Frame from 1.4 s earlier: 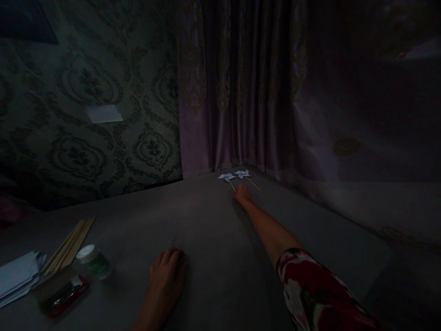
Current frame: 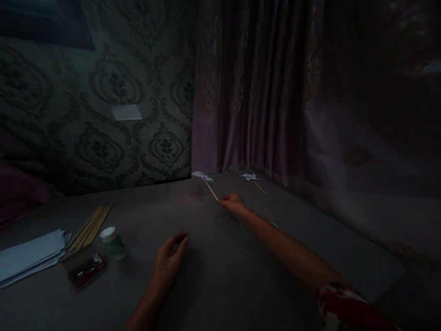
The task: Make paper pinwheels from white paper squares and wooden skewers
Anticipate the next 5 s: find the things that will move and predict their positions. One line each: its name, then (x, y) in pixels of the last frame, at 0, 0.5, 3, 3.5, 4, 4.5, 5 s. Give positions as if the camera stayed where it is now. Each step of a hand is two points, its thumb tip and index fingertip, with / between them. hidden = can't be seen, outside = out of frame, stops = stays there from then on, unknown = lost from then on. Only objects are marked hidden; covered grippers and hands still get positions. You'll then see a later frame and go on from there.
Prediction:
white paper pinwheel on a wooden skewer: (204, 178) (160, 204) (235, 179) (235, 179) (235, 179) (235, 180) (236, 183)
left hand: (187, 242)/(188, 239) (177, 238)/(180, 234) (190, 240)/(190, 240) (191, 240)/(190, 241) (190, 240)/(189, 241) (192, 245)/(193, 245) (191, 248)/(193, 245)
right hand: (223, 201)/(223, 203) (184, 253)/(183, 253) (247, 191)/(245, 190) unknown

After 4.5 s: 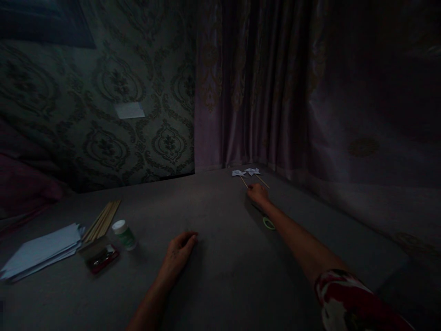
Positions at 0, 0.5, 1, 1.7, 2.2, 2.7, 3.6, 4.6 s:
white paper square: hidden hidden hidden hidden (56, 247) (45, 242) (23, 231) (194, 219)
left hand: (199, 236)/(200, 235) (198, 238)/(200, 236) (198, 242)/(204, 238) (132, 248)/(139, 244) (42, 255)/(46, 252) unknown
right hand: (250, 190)/(248, 188) (214, 220)/(210, 220) (215, 230)/(210, 230) (215, 232)/(211, 230) (215, 233)/(211, 230) (215, 233)/(211, 230) (215, 232)/(211, 230) (216, 212)/(211, 220)

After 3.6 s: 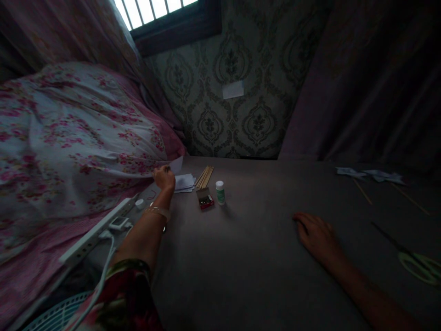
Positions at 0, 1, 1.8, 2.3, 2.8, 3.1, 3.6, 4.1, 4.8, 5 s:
white paper square: (175, 165) (283, 200) (283, 205) (268, 195) (264, 193) (263, 194) (265, 171) (254, 180) (264, 186) (265, 185)
green-handled scissors: (409, 257) (409, 257) (409, 257) (412, 256) (415, 255) (410, 257) (312, 191) (282, 226) stops
left hand: (171, 169)/(172, 167) (266, 201)/(272, 199) (283, 218)/(278, 217) (267, 207)/(262, 208) (263, 207)/(260, 205) (264, 206)/(259, 208) (268, 186)/(257, 189) (260, 193)/(250, 197) (269, 200)/(261, 202) (269, 200)/(261, 201)
right hand: (300, 223)/(293, 219) (315, 203)/(301, 209) (299, 214)/(302, 214) (358, 223)/(359, 228) (407, 260)/(436, 280) (399, 252)/(437, 279) (309, 188)/(306, 203) (270, 231)/(280, 238) stops

